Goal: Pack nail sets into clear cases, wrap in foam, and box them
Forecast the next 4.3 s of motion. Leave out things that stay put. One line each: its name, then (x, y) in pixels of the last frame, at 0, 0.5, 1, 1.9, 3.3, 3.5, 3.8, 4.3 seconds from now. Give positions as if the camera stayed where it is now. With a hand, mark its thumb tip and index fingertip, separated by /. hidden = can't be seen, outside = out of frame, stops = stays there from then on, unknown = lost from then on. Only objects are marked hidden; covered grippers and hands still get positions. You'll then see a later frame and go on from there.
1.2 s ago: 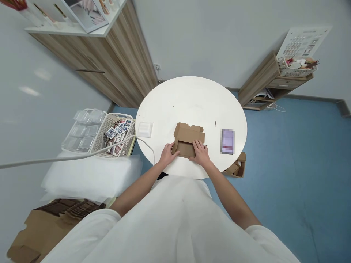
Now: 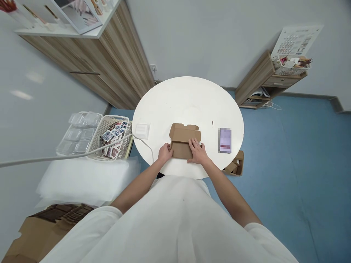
brown cardboard mailer box: (184, 142) (184, 141) (184, 139) (186, 140) (188, 136) stops
left hand: (172, 150)/(171, 147) (174, 152)/(170, 144) (176, 159)/(176, 138) (179, 160)/(177, 138) unknown

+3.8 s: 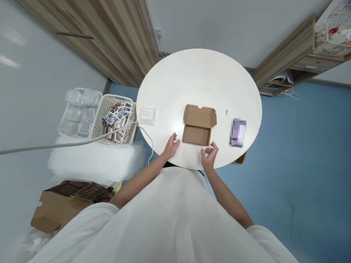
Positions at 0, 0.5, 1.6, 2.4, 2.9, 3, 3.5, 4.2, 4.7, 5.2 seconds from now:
brown cardboard mailer box: (199, 126) (199, 126) (199, 126) (199, 126) (199, 126) (199, 126) (199, 126) (200, 122) (200, 134) (200, 136)
white foam-wrapped case: (147, 115) (147, 115) (163, 131) (199, 136) (199, 137) (199, 138) (200, 138) (200, 138) (200, 138) hidden
left hand: (178, 140)/(175, 133) (144, 123)/(140, 118) (161, 131)/(158, 128) (189, 137)/(192, 129) (190, 142)/(194, 140) (190, 142)/(194, 141) (181, 115)/(180, 116) (178, 109)/(187, 111) (181, 119)/(189, 123) (191, 139)/(191, 134)
right hand: (202, 149)/(212, 142) (160, 131)/(162, 126) (172, 133)/(174, 131) (203, 138)/(202, 133) (201, 140)/(199, 136) (200, 140)/(199, 137) (223, 121)/(217, 122) (226, 114)/(212, 115) (227, 125)/(213, 126) (211, 143)/(210, 136)

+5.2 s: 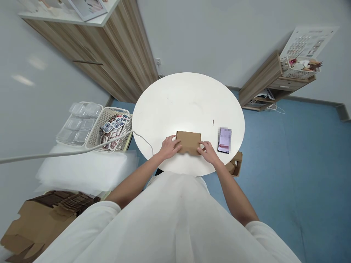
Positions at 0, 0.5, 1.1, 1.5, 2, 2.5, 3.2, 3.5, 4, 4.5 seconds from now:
brown cardboard mailer box: (189, 142) (188, 143) (187, 143) (189, 142) (188, 142) (188, 142) (186, 144) (186, 144) (183, 149) (179, 153)
left hand: (180, 145)/(181, 141) (181, 151)/(180, 143) (180, 157)/(177, 141) (178, 144)/(177, 135) (176, 140)/(177, 135) (176, 141)/(177, 134) (175, 141)/(174, 137) (174, 142)/(175, 138) (177, 155)/(171, 146) (172, 157)/(167, 147)
right hand: (199, 148)/(198, 143) (196, 155)/(197, 146) (193, 159)/(197, 147) (200, 147)/(201, 138) (203, 138)/(199, 138) (203, 139)/(199, 143) (200, 143)/(199, 139) (200, 144)/(199, 139) (193, 158)/(195, 149) (189, 163)/(198, 155)

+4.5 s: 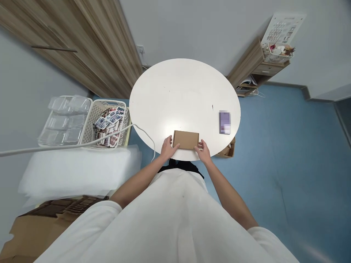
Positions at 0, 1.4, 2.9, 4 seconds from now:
brown cardboard mailer box: (185, 140) (250, 151) hidden hidden
left hand: (179, 145)/(171, 137) (249, 152)/(242, 142) (186, 146)/(184, 142) (119, 166)/(115, 163)
right hand: (196, 148)/(202, 140) (255, 157)/(259, 153) (213, 129)/(216, 124) (132, 157)/(127, 152)

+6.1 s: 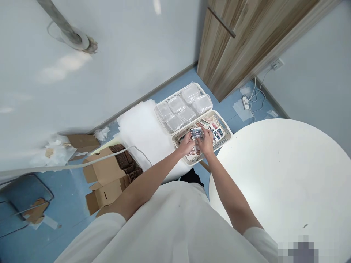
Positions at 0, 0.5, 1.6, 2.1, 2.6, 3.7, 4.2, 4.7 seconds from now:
blue press-on nail set card: (196, 133) (195, 148) (238, 227) (230, 188) (228, 165) (228, 164) (231, 164) (231, 162)
left hand: (194, 144)/(192, 131) (192, 158)/(186, 140) (229, 219)/(223, 211) (219, 186)/(219, 176) (219, 166)/(223, 157) (219, 165)/(225, 161) (217, 168)/(223, 163) (217, 170)/(223, 163)
right hand: (198, 138)/(201, 127) (195, 152)/(201, 138) (239, 226)/(244, 214) (229, 186)/(232, 180) (226, 169)/(229, 167) (221, 174)/(220, 168) (221, 174)/(222, 167) (223, 176)/(226, 169)

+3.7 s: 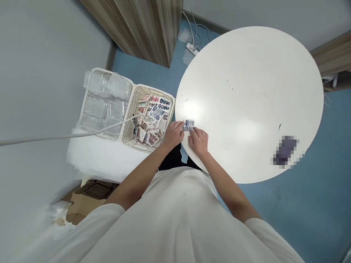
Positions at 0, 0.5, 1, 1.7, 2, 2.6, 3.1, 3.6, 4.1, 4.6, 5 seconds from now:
clear plastic case: (92, 107) (92, 107) (92, 107) (92, 107) (92, 107) (92, 107) (92, 107) (92, 107) (92, 106) (96, 123) (143, 171)
left hand: (183, 131)/(187, 124) (184, 135)/(187, 126) (185, 136)/(187, 126) (176, 159)/(175, 152) (154, 170)/(152, 162) (119, 171)/(116, 164) (99, 136)/(97, 129) (104, 114)/(92, 109) (105, 114)/(91, 107) (95, 131)/(91, 122) (139, 170)/(139, 165)
right hand: (191, 137)/(189, 132) (191, 137)/(190, 130) (193, 138)/(193, 130) (192, 159)/(187, 156) (176, 157)/(172, 153) (149, 157)/(146, 152) (124, 122)/(122, 119) (108, 109)/(106, 100) (109, 108)/(107, 100) (118, 120)/(115, 109) (159, 162)/(156, 149)

